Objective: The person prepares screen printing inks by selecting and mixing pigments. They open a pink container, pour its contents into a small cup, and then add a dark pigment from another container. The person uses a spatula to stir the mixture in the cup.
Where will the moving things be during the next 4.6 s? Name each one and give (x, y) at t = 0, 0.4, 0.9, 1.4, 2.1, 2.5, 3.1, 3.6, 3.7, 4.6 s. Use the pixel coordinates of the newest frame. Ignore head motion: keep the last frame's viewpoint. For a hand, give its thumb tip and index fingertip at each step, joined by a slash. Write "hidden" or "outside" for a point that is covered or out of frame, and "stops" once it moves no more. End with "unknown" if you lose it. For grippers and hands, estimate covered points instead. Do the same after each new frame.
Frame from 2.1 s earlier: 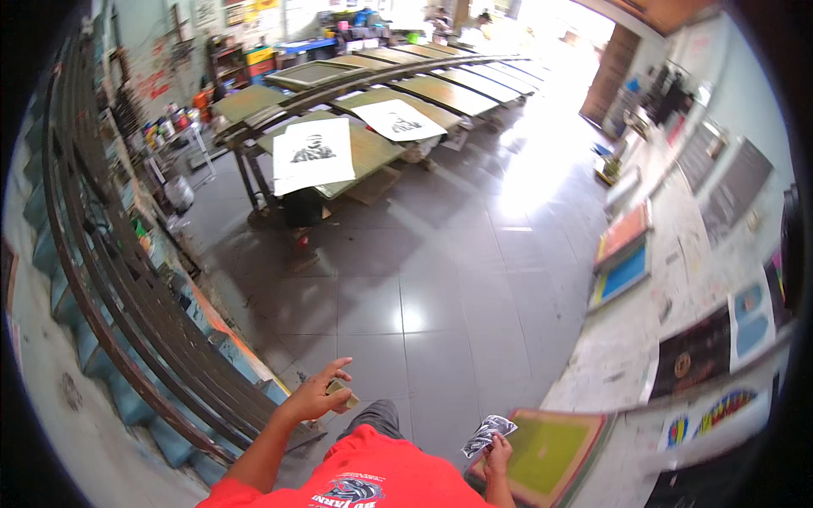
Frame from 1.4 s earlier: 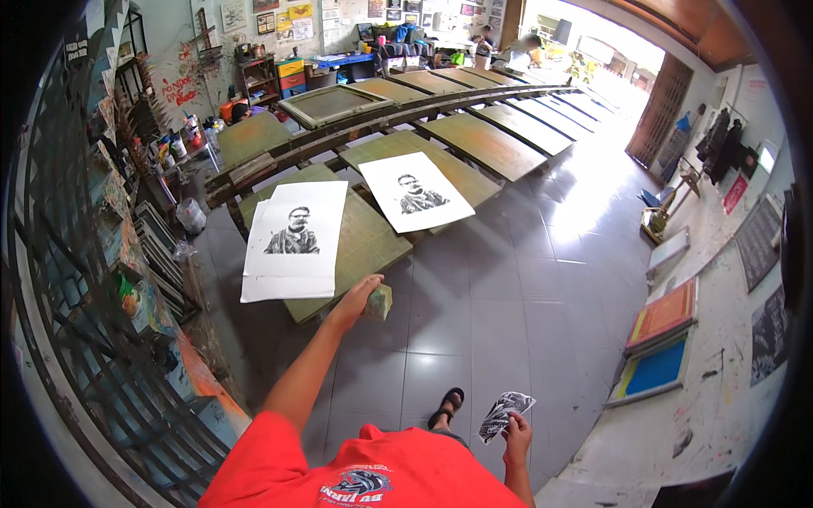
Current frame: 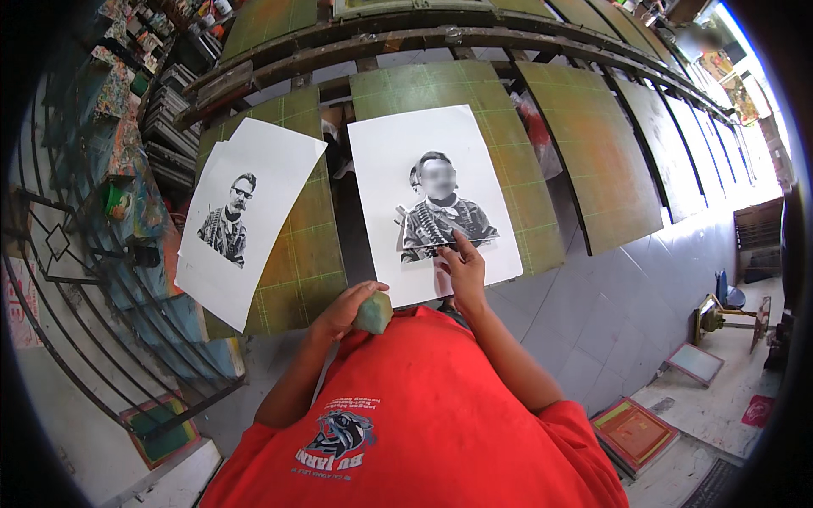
small olive-green block: (372, 314) (377, 291) (396, 291) (394, 288) (396, 290) (396, 290) (395, 290) (396, 289) (396, 289) (390, 286)
left hand: (372, 284)/(389, 293) (385, 282)/(380, 263) (406, 299)/(398, 261) (406, 296)/(396, 260) (407, 297)/(395, 262) (407, 296)/(395, 258) (406, 296)/(394, 258) (406, 295)/(395, 256) (407, 295)/(394, 256) (400, 290)/(391, 250)
right hand: (444, 249)/(451, 233) (484, 264)/(491, 240) (479, 272)/(490, 242) (478, 269)/(491, 241) (480, 269)/(490, 243) (480, 269)/(491, 243) (480, 270)/(491, 243) (480, 271)/(490, 247) (481, 271)/(490, 247) (488, 265)/(501, 238)

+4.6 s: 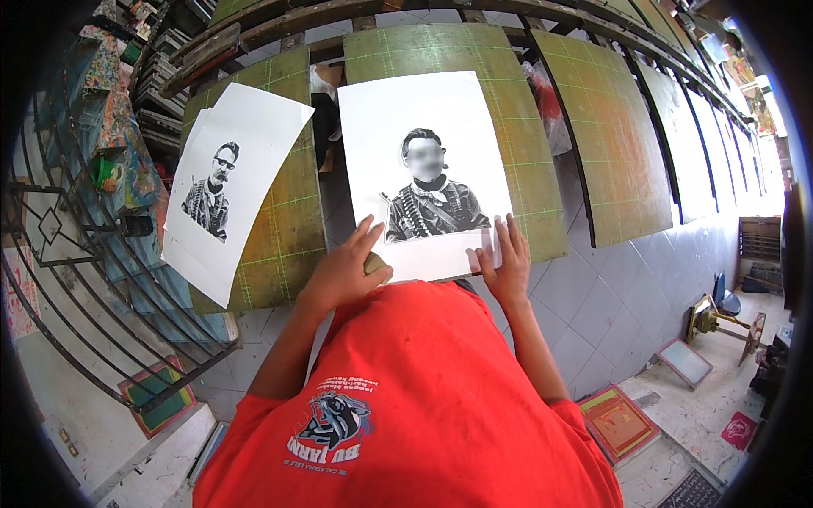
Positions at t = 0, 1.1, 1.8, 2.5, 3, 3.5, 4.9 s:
small olive-green block: (375, 265) (535, 210) (546, 217) (482, 189) (525, 193) (538, 214) (476, 106)
left hand: (386, 271)/(378, 227) (455, 268)/(450, 222) unknown
right hand: (483, 248)/(500, 221) (538, 216)/(537, 195) (547, 221)/(551, 202) (479, 208)/(481, 179) (527, 196)/(530, 178) (547, 217)/(544, 201) (487, 120)/(475, 116)

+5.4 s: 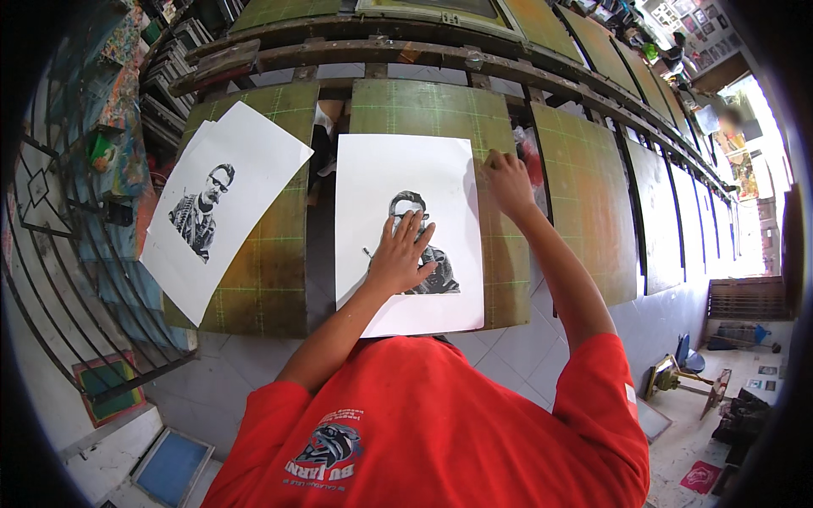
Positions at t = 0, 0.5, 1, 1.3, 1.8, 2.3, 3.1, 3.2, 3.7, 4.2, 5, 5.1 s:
small olive-green block: (492, 160) (497, 219) (493, 220) (510, 227) (544, 228) (523, 282) (448, 188) (444, 196) (470, 188) (485, 192) (468, 181) (469, 181)
right hand: (493, 180)/(485, 168) (512, 206)/(505, 204) (493, 224)/(504, 206) (530, 234)/(541, 216) (564, 238)/(554, 226) (518, 287)/(524, 262) (462, 195)/(459, 174) (470, 199)/(463, 177) (483, 192)/(480, 173) (481, 209)/(479, 184) (463, 192)/(477, 169) (463, 192)/(477, 168)

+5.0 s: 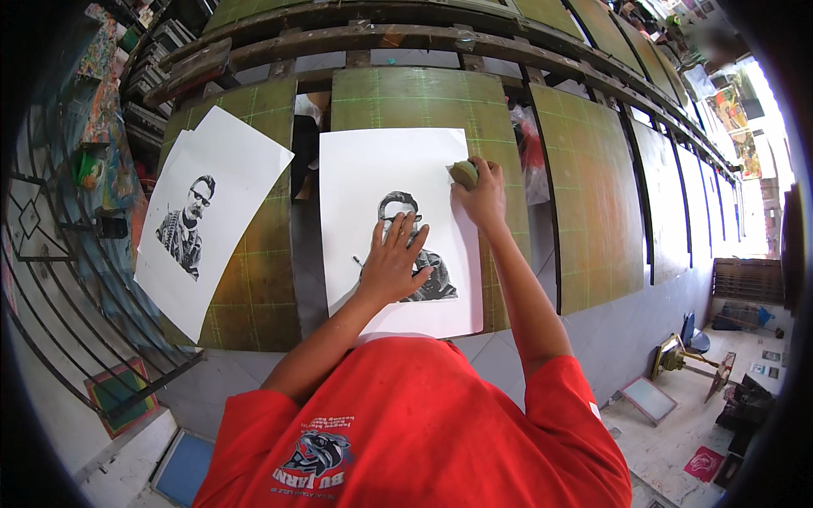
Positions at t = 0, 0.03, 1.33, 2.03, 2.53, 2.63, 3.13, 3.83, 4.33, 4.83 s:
small olive-green block: (464, 174) (465, 174) (465, 174) (465, 171) (462, 176) (452, 187) (520, 152) (530, 242) (526, 283) (525, 292)
right hand: (459, 186)/(472, 160) (459, 186)/(473, 160) (459, 184)/(476, 160) (469, 188)/(460, 178) (466, 191)/(463, 164) (467, 194)/(468, 169) (515, 163)/(527, 142) (547, 246)/(535, 237) (543, 284)/(529, 276) (543, 292)/(526, 284)

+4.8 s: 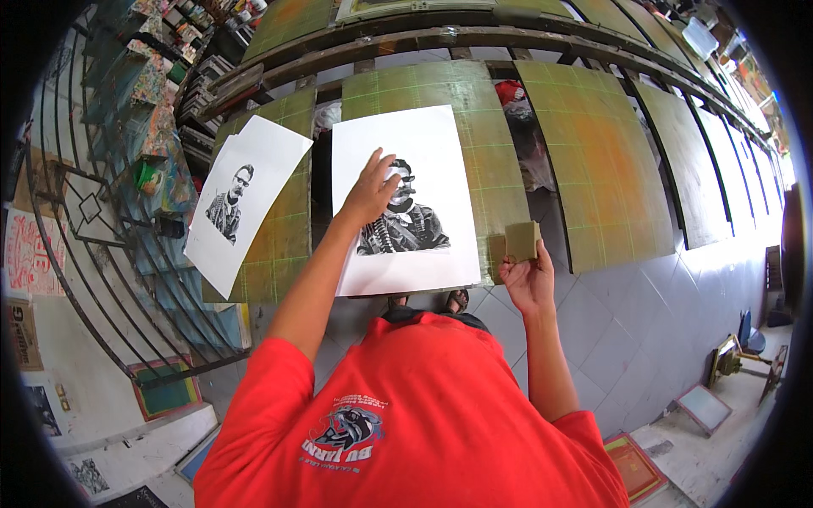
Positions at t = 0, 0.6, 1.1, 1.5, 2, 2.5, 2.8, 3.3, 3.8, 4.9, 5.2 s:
small olive-green block: (521, 241) (298, 314) (262, 382) (196, 310) (197, 241) (206, 238) (207, 237) (202, 249) (198, 249) (199, 261) (199, 266)
stack of white sheets printed with a portrait: (236, 203) (236, 203) (236, 203) (236, 203) (239, 205) (252, 205) (256, 205) (253, 223) (254, 211) (257, 206) (247, 202)
left hand: (396, 178)/(391, 158) (253, 320)/(288, 298) (249, 369)/(264, 360) (187, 305)/(187, 295) (195, 228)/(202, 223) (206, 223)/(213, 224) (205, 222)/(215, 225) (199, 235)/(211, 235) (195, 235)/(209, 233) (189, 248)/(204, 242) (191, 254)/(201, 253)
right hand: (540, 240)/(521, 234) (303, 335)/(293, 305) (266, 394)/(242, 372) (291, 247)/(303, 238) (279, 212)/(301, 210) (297, 215)/(316, 212) (311, 213)/(321, 211) (290, 232)/(299, 226) (293, 224)/(301, 219) (287, 225)/(296, 219) (241, 244)/(249, 235)

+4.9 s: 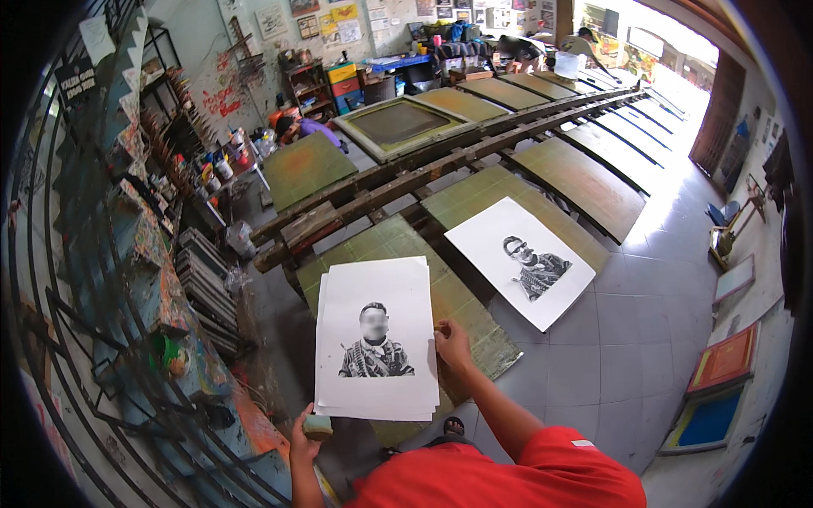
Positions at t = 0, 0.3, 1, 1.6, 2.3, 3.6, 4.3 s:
small olive-green block: (318, 425) (306, 437) (240, 434) (214, 317) (202, 240) (264, 146) (330, 108)
stack of white sheets printed with a portrait: (375, 340) (386, 326) (386, 326) (386, 326) (386, 326) (386, 326) hidden
left hand: (301, 413)/(312, 403) (289, 426)/(302, 422) (225, 421)/(243, 415) (204, 324)/(207, 319) (187, 234)/(199, 232) (261, 141)/(269, 145) (320, 123)/(324, 129)
right hand: (436, 332)/(440, 325) (421, 356)/(425, 344) (231, 443)/(225, 419) (210, 322)/(213, 316) (200, 238)/(204, 238) (262, 143)/(265, 144) (329, 106)/(334, 107)

